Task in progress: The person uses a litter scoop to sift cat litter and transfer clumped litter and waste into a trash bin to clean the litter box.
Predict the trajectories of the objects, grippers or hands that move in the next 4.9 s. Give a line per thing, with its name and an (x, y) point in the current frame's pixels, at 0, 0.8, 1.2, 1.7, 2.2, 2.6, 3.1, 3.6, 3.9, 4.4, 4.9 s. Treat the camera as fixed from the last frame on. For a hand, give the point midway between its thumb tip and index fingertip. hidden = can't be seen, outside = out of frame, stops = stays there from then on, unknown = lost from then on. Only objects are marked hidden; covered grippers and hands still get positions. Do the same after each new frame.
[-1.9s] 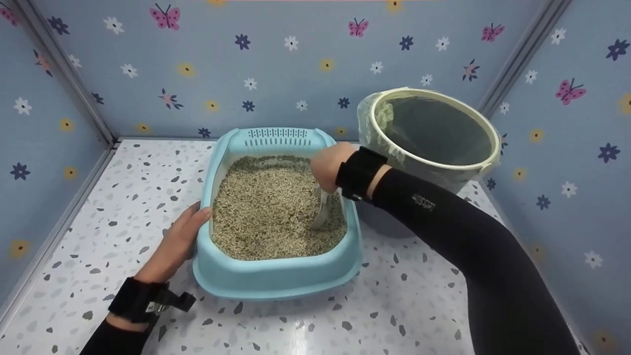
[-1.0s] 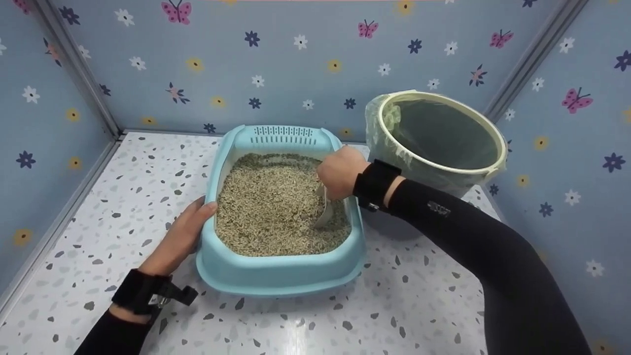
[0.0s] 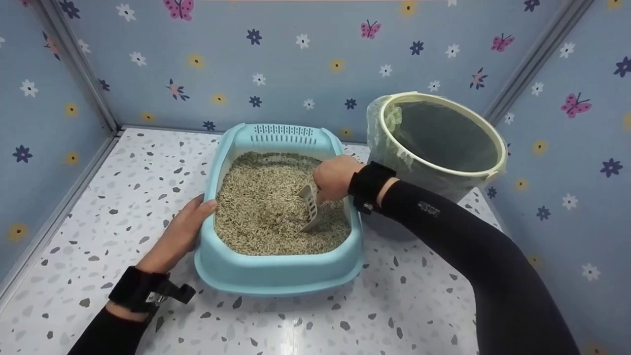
white slotted litter scoop: (309, 206) (309, 207) (308, 207) (302, 209) (299, 210) (297, 211) (277, 217) (265, 219) (257, 219) (248, 216) (244, 210)
right hand: (317, 191) (318, 193) (318, 193) (312, 195) (309, 194) (307, 196) (291, 207) (280, 211) (276, 212) (273, 206) (270, 204)

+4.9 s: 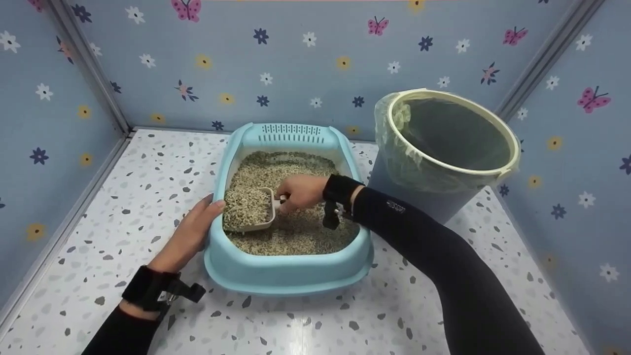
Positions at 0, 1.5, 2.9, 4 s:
white slotted litter scoop: (252, 209) (268, 173) (325, 189) (319, 181)
right hand: (278, 203) (298, 180) (346, 196) (339, 189)

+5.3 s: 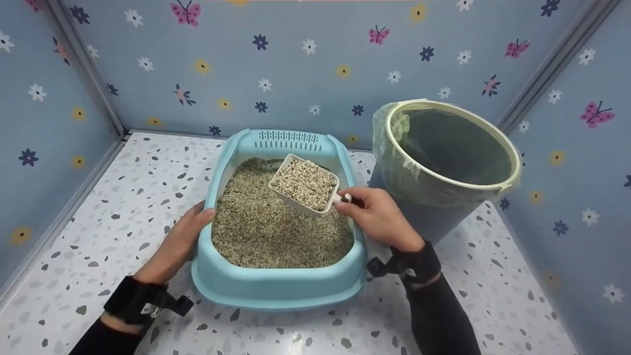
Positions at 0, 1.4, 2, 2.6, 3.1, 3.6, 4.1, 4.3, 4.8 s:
white slotted litter scoop: (307, 184) (311, 176) (305, 212) (305, 213) (307, 194) (290, 186) (324, 200) (320, 202) (321, 217)
right hand: (327, 198) (329, 192) (332, 210) (330, 212) (331, 200) (316, 192) (347, 204) (342, 207) (343, 217)

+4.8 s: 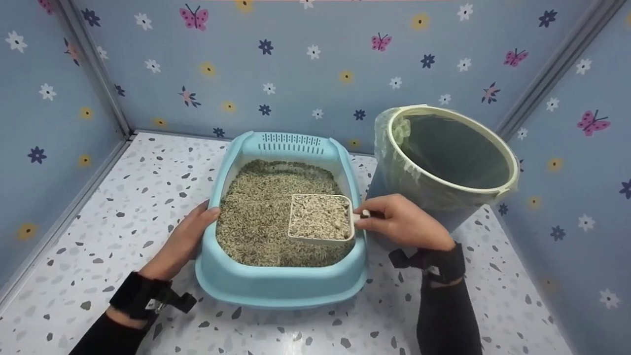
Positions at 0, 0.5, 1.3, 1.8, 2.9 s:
white slotted litter scoop: (322, 218) (320, 213) (314, 211) (303, 203) (306, 207)
right hand: (345, 219) (346, 214) (339, 211) (334, 205) (338, 203)

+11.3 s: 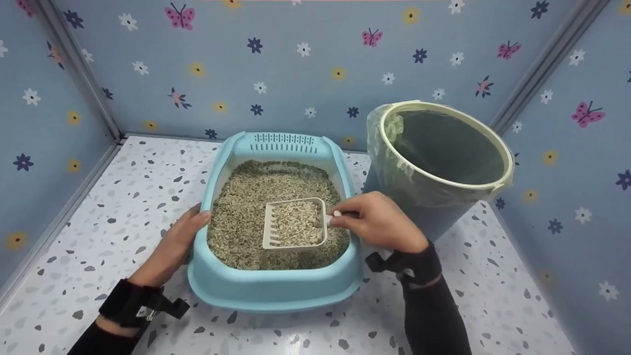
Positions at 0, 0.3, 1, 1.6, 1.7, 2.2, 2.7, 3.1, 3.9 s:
white slotted litter scoop: hidden (303, 217) (304, 203) (304, 192) (302, 188) (304, 208) (309, 207) (313, 209) hidden

